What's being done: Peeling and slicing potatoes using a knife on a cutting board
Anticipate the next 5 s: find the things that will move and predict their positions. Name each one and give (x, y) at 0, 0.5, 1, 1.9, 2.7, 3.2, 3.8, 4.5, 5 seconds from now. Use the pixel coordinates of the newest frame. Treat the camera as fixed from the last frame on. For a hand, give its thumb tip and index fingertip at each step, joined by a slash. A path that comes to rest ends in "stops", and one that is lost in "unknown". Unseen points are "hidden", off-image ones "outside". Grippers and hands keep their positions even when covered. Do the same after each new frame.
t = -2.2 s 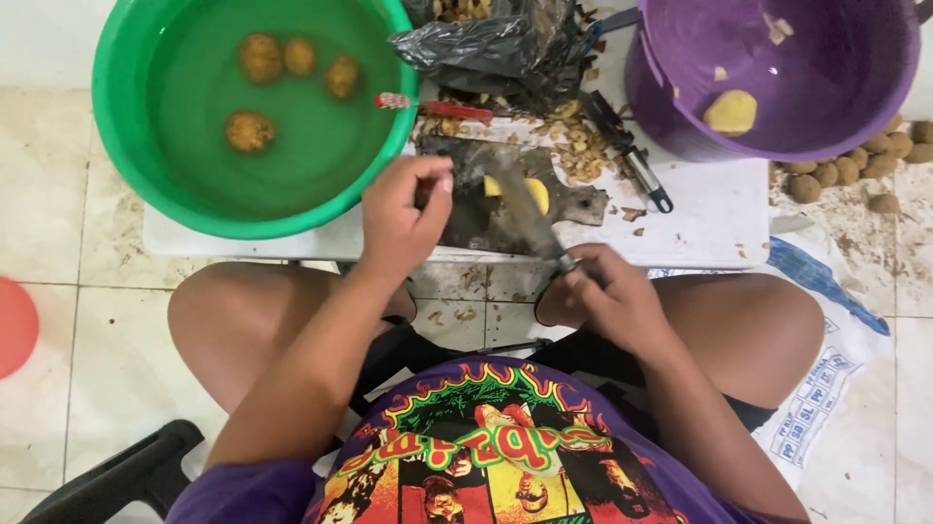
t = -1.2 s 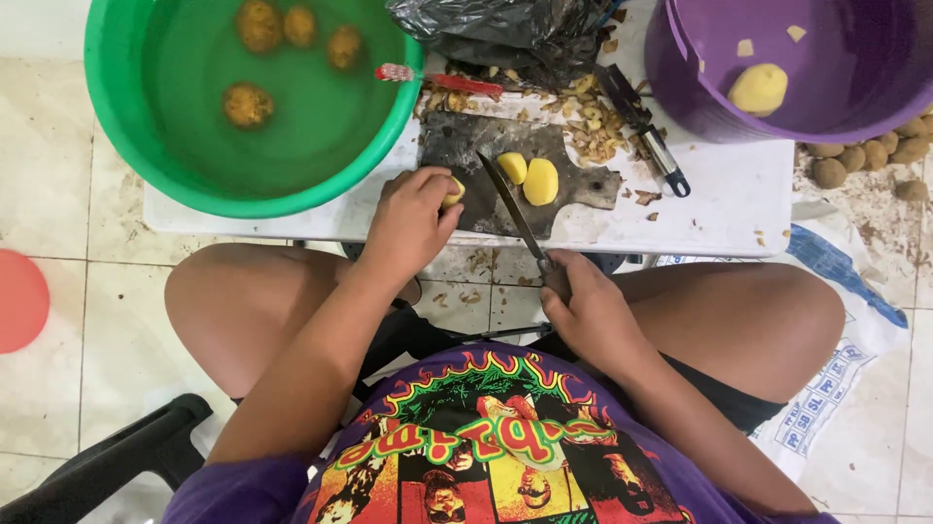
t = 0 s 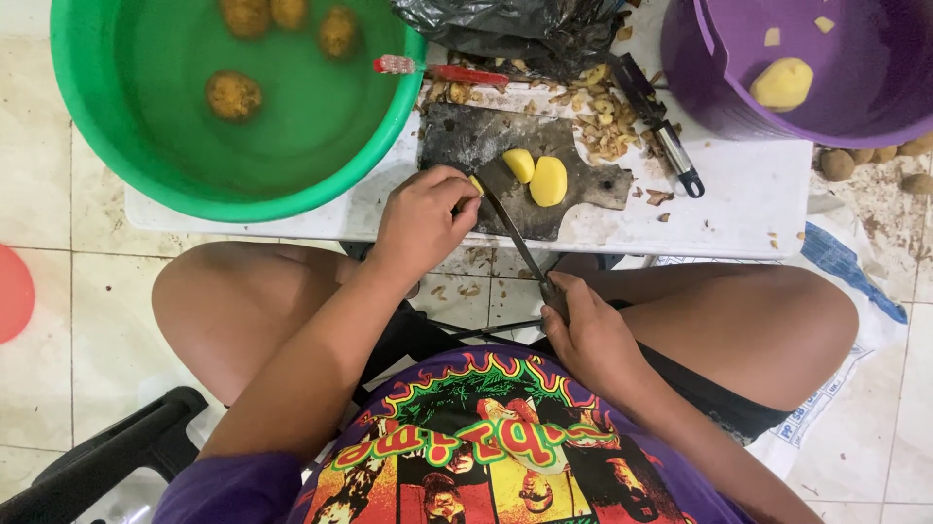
left hand: (472, 198)/(474, 198) (473, 198)/(473, 200) (474, 199)/(475, 194) (474, 208)/(464, 195) (468, 203)/(464, 198) (469, 198)/(470, 194) (476, 208)/(471, 185) (469, 206)/(469, 195) (470, 207)/(471, 179)
right hand: (549, 309)/(552, 279) (545, 310)/(550, 280) (545, 312)/(548, 282) (541, 304)/(547, 276) (551, 315)/(555, 284) (536, 310)/(541, 279) (554, 323)/(561, 297) (548, 324)/(554, 290) (533, 303)/(537, 273)

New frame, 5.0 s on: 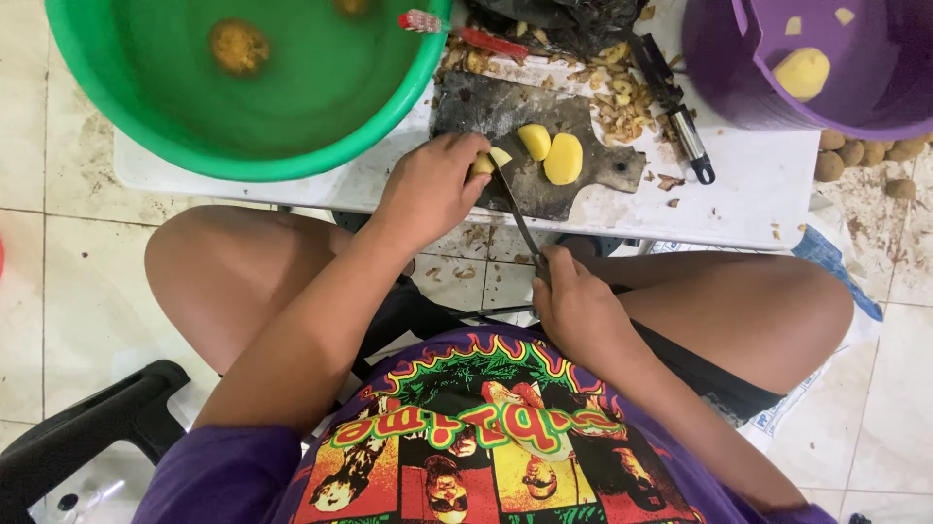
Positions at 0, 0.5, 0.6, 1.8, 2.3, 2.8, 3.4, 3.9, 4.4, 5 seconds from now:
kitchen knife with dark handle: (522, 224) (529, 229) (534, 233) (522, 221) (531, 233) (532, 229) (521, 220) (522, 225) (535, 239) (529, 230)
left hand: (484, 180)/(487, 151) (487, 178)/(496, 152) (484, 183)/(492, 153) (485, 182)/(484, 155) (488, 183)/(493, 151) (483, 180)/(473, 177) (481, 178)/(476, 170) (486, 175)/(494, 155) (481, 182)/(470, 176) (478, 181)/(464, 181)
right hand: (540, 282)/(545, 252) (559, 303)/(566, 276) (565, 308)/(571, 281) (542, 283)/(547, 256) (560, 307)/(568, 280) (560, 308)/(568, 279) (548, 295)/(553, 266) (543, 290)/(551, 265) (566, 322)/(573, 294) (562, 311)/(569, 283)

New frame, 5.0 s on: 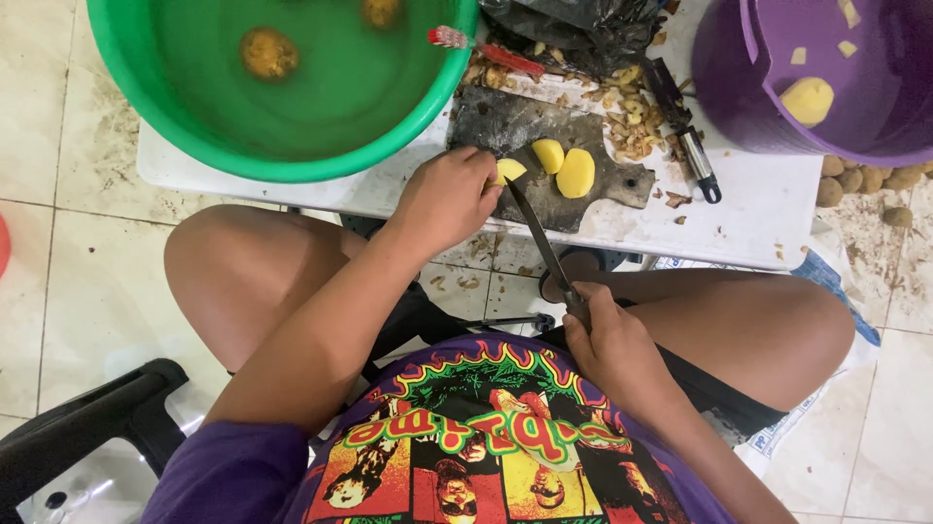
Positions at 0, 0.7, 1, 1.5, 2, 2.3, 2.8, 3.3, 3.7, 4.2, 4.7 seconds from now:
left hand: (494, 190)/(481, 190) (495, 188)/(484, 190) (500, 192)/(504, 170) (494, 189)/(481, 189) (492, 189)/(483, 191) (493, 188)/(484, 189) (498, 194)/(499, 171) (493, 190)/(480, 187) stops
right hand: (572, 320)/(578, 293) (554, 300)/(560, 276) (556, 300)/(564, 276) (577, 322)/(587, 299) (568, 318)/(576, 289) (561, 313)/(570, 287) (551, 300)/(559, 274) (573, 324)/(581, 303) (568, 321)/(575, 292) stops

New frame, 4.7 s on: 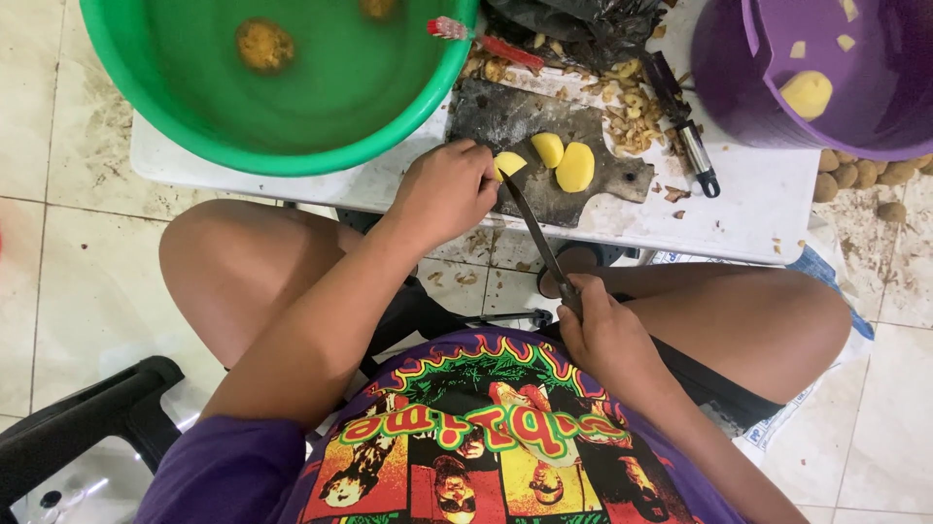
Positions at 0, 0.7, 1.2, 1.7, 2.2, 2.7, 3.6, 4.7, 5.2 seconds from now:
left hand: (489, 180)/(476, 187) (491, 181)/(476, 186) (495, 186)/(500, 165) (494, 189)/(499, 158) (490, 179)/(479, 183) stops
right hand: (564, 313)/(573, 287) (549, 296)/(558, 271) (549, 293)/(558, 271) (558, 305)/(565, 280) (564, 320)/(576, 300) (572, 316)/(581, 295) (560, 307)/(571, 284) stops

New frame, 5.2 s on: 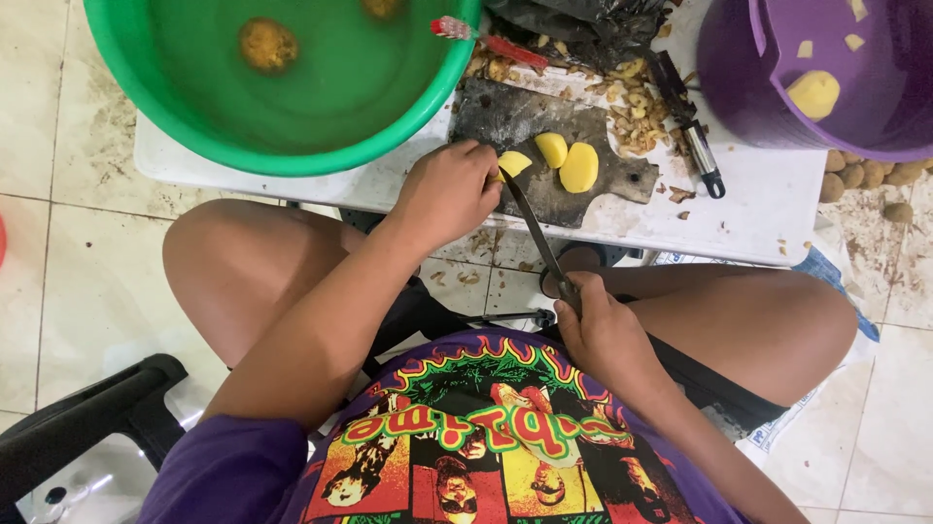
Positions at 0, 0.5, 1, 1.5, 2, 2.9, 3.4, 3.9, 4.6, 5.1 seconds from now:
left hand: (493, 179)/(479, 186) (494, 180)/(480, 185) (500, 187)/(502, 170) (498, 187)/(494, 172) (493, 180)/(479, 190) (490, 177)/(477, 189) (492, 176)/(477, 191) (492, 179)/(480, 187) (494, 186)/(482, 185) (490, 179)/(477, 193)
right hand: (560, 304)/(570, 281) (552, 297)/(565, 275) (550, 295)/(563, 276) (573, 320)/(585, 299) (570, 316)/(579, 295) (567, 315)/(579, 295) (563, 309)/(573, 287) (552, 299)/(564, 279) (572, 314)/(581, 296) (569, 315)/(580, 295)

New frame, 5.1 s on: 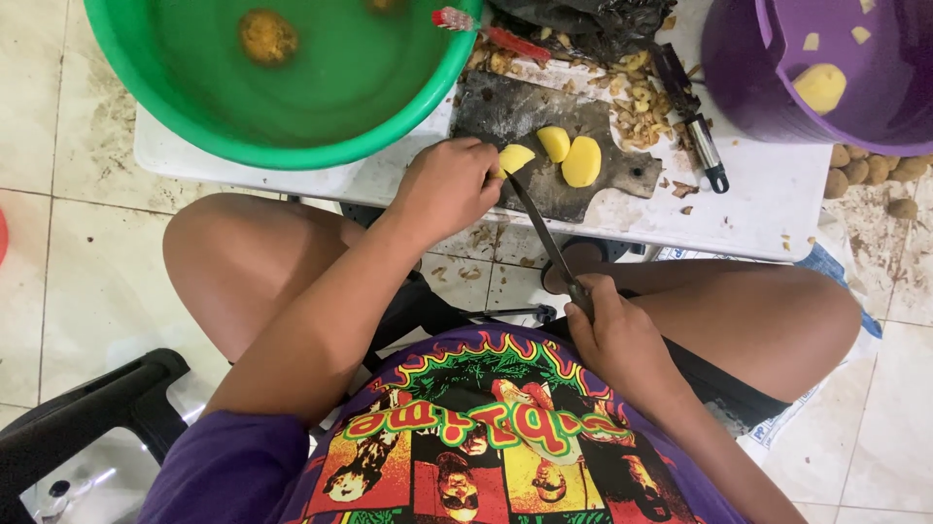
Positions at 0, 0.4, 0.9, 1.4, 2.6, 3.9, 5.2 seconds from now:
left hand: (492, 172)/(479, 187) (494, 175)/(478, 186) (493, 171)/(476, 186) (492, 168)/(476, 186) (499, 180)/(502, 162) (492, 175)/(477, 185) (480, 183)/(487, 174)
right hand: (571, 310)/(583, 290) (570, 309)/(583, 291) (569, 308)/(581, 288) (561, 303)/(573, 282) (556, 296)/(569, 279) (570, 307)/(581, 290) (569, 303)/(579, 285)

